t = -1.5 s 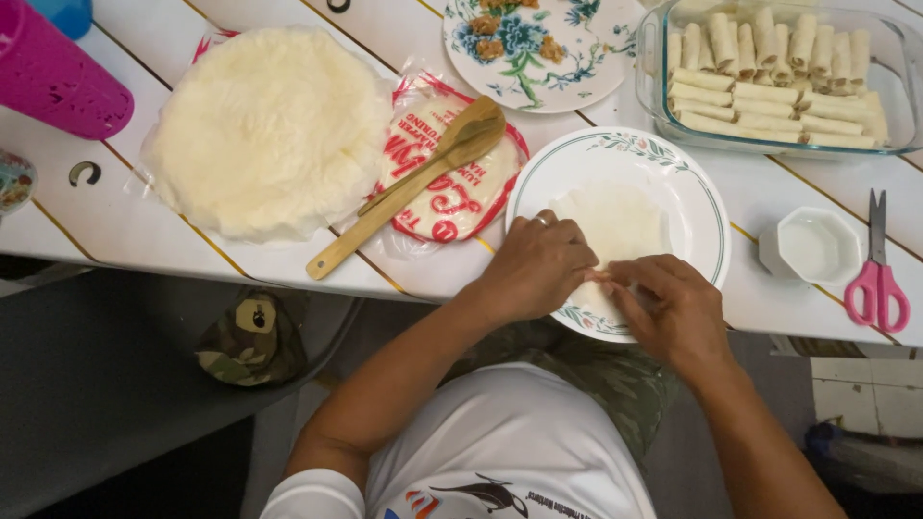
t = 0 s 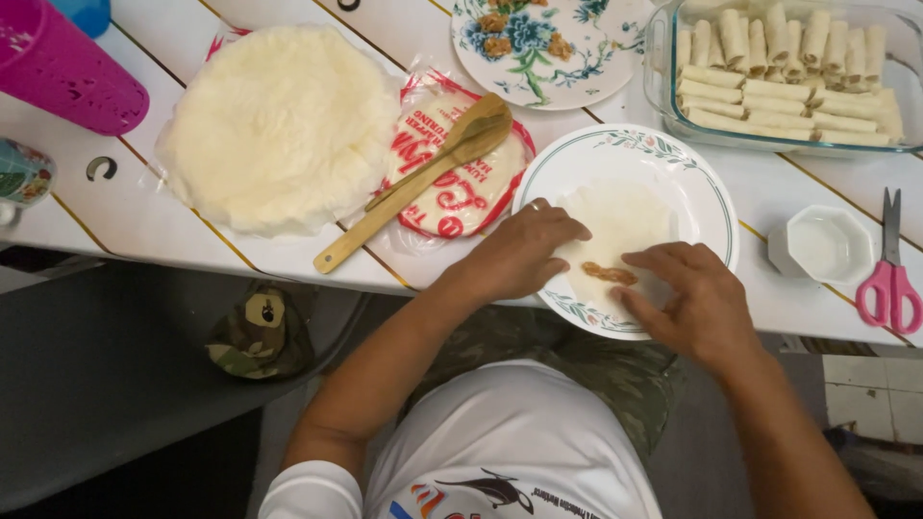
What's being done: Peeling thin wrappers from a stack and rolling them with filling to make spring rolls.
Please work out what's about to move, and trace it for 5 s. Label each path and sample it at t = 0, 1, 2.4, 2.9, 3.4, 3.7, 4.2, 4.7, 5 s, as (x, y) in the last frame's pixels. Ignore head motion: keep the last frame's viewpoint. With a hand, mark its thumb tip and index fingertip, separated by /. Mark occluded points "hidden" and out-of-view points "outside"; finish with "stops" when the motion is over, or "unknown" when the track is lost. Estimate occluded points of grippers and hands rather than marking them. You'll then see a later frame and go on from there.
left hand: (564, 266)/(586, 236) (560, 268)/(579, 244) (553, 262)/(564, 245) (552, 250)/(558, 231) (575, 262)/(588, 236) (597, 277)/(595, 263) (596, 272)/(596, 266) (596, 272)/(594, 261) (595, 282)/(599, 257)
right hand: (623, 292)/(629, 257) (599, 274)/(600, 265) (601, 280)/(598, 261) (603, 267)/(600, 257) (627, 292)/(631, 252) (625, 292)/(629, 260) (617, 282)/(624, 264) (632, 289)/(627, 271) (639, 292)/(640, 268)

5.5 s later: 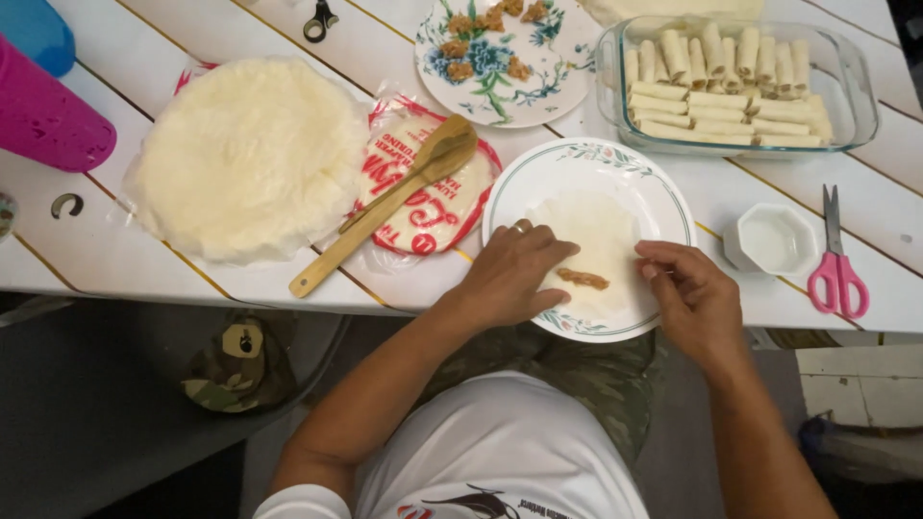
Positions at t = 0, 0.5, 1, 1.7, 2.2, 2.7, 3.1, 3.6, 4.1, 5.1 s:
left hand: (560, 299)/(571, 251) (552, 284)/(561, 258) (557, 284)/(561, 269) (566, 280)/(566, 272) (559, 298)/(570, 251) (562, 300)/(569, 250) (555, 308)/(569, 246) (504, 273)/(528, 244) (510, 280)/(524, 250) (545, 272)/(548, 265)
right hand: (652, 269)/(643, 253) (590, 293)/(594, 267) (578, 287)/(583, 274) (591, 287)/(584, 275) (612, 297)/(609, 275) (604, 293)/(604, 276) (606, 298)/(612, 266) (569, 318)/(577, 276) (567, 300)/(567, 284) (585, 283)/(593, 267)

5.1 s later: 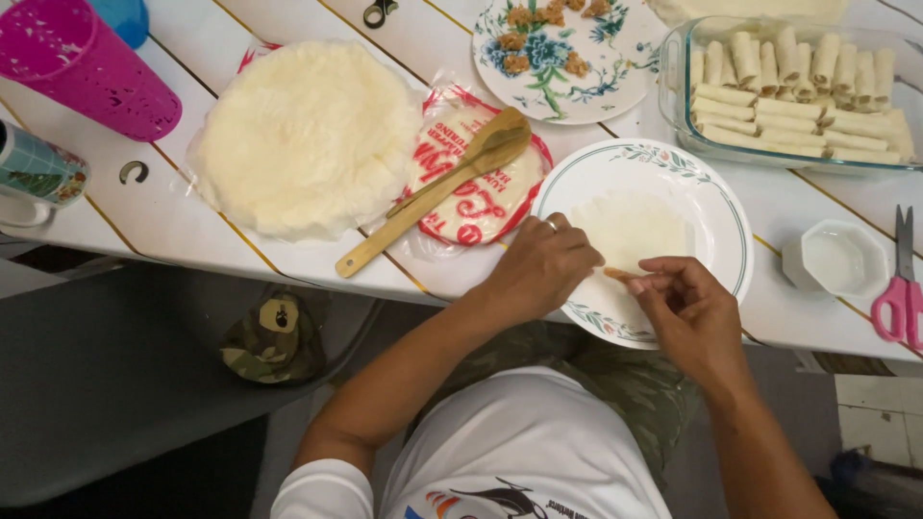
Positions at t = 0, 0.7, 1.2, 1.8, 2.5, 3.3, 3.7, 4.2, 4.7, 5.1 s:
left hand: (592, 272)/(595, 264) (597, 280)/(593, 277) (595, 290)/(595, 282) (604, 283)/(600, 284) (609, 290)/(598, 288) (608, 264)/(614, 256) (611, 256)/(621, 241) (608, 252)/(617, 237) (632, 274)/(636, 267) (625, 273)/(616, 275)
right hand: (634, 285)/(643, 270) (618, 296)/(620, 283) (619, 300)/(619, 273) (652, 320)/(674, 275) (681, 296)/(680, 266) (651, 284)/(653, 269) (652, 266)/(653, 271) (655, 262)/(659, 269) (647, 269)/(663, 257) (647, 285)/(645, 268)

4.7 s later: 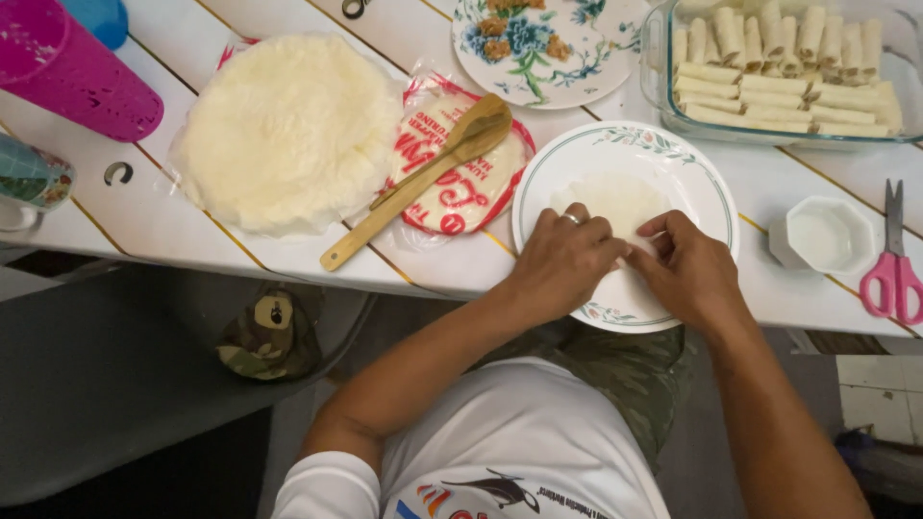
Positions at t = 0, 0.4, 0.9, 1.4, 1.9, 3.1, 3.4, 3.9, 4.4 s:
left hand: (614, 257)/(618, 251) (608, 257)/(599, 259) (601, 260)/(601, 257) (602, 262)/(604, 260) (591, 263)/(603, 254) (602, 261)/(615, 260) stops
right hand: (630, 252)/(646, 240) (630, 269)/(628, 252) (624, 272)/(620, 257) (624, 269)/(620, 260) (620, 267)/(616, 258) (660, 278)/(653, 268) (655, 272)/(673, 244) (673, 239)/(669, 224) (667, 242)/(676, 222)

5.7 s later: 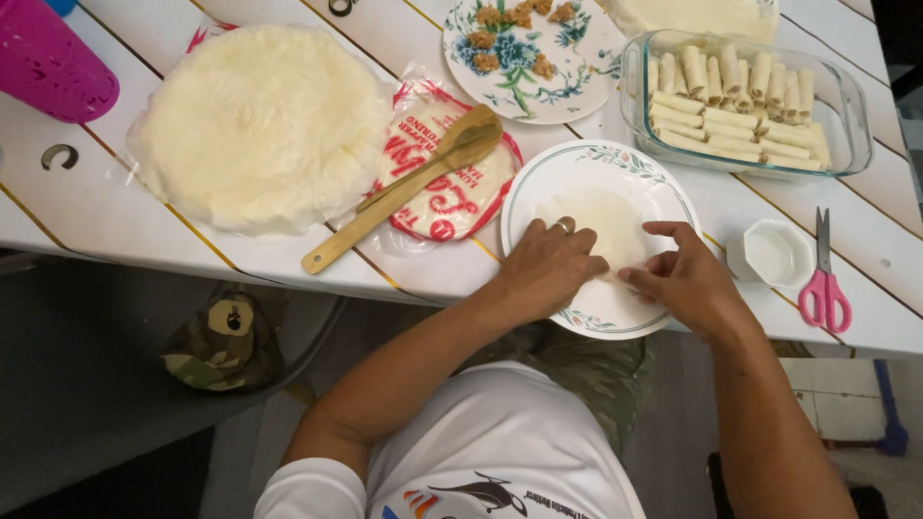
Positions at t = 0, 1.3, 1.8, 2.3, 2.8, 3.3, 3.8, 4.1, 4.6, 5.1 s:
left hand: (586, 269)/(596, 272) (588, 268)/(593, 277) (589, 271)/(594, 277) (590, 271)/(591, 270) (589, 274)/(589, 271) (590, 271)/(588, 272) (590, 272)/(610, 259) (587, 273)/(596, 270) stops
right hand: (630, 277)/(652, 232) (626, 274)/(658, 232) (615, 290)/(646, 249) (615, 296)/(640, 263) (621, 276)/(648, 249) (609, 284)/(614, 272) (628, 283)/(618, 264) (633, 262)/(627, 243) (613, 235)/(613, 199) (613, 227)/(626, 191)

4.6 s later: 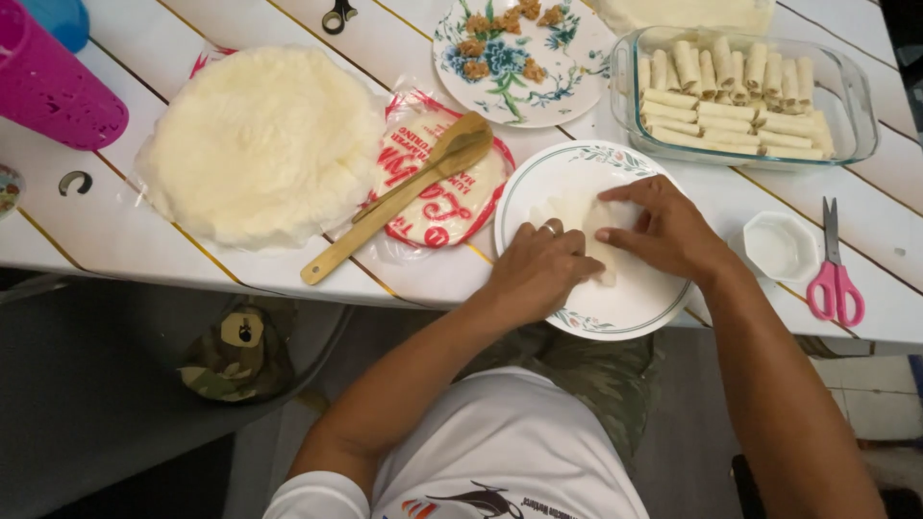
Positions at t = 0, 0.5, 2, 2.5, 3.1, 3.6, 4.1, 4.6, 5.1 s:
left hand: (582, 273)/(590, 273) (584, 272)/(589, 272) (586, 274)/(597, 271) (586, 272)/(592, 267) (586, 273)/(590, 268) (587, 274)/(591, 271) (581, 277)/(595, 254) (541, 272)/(557, 256) (546, 268)/(546, 266)
right hand: (607, 235)/(605, 198) (608, 226)/(619, 190) (608, 252)/(607, 246) (609, 252)/(609, 247) (621, 255)/(615, 245) (621, 228)/(615, 219) (599, 286)/(594, 273) (592, 274)/(586, 268) (599, 279)/(572, 261)

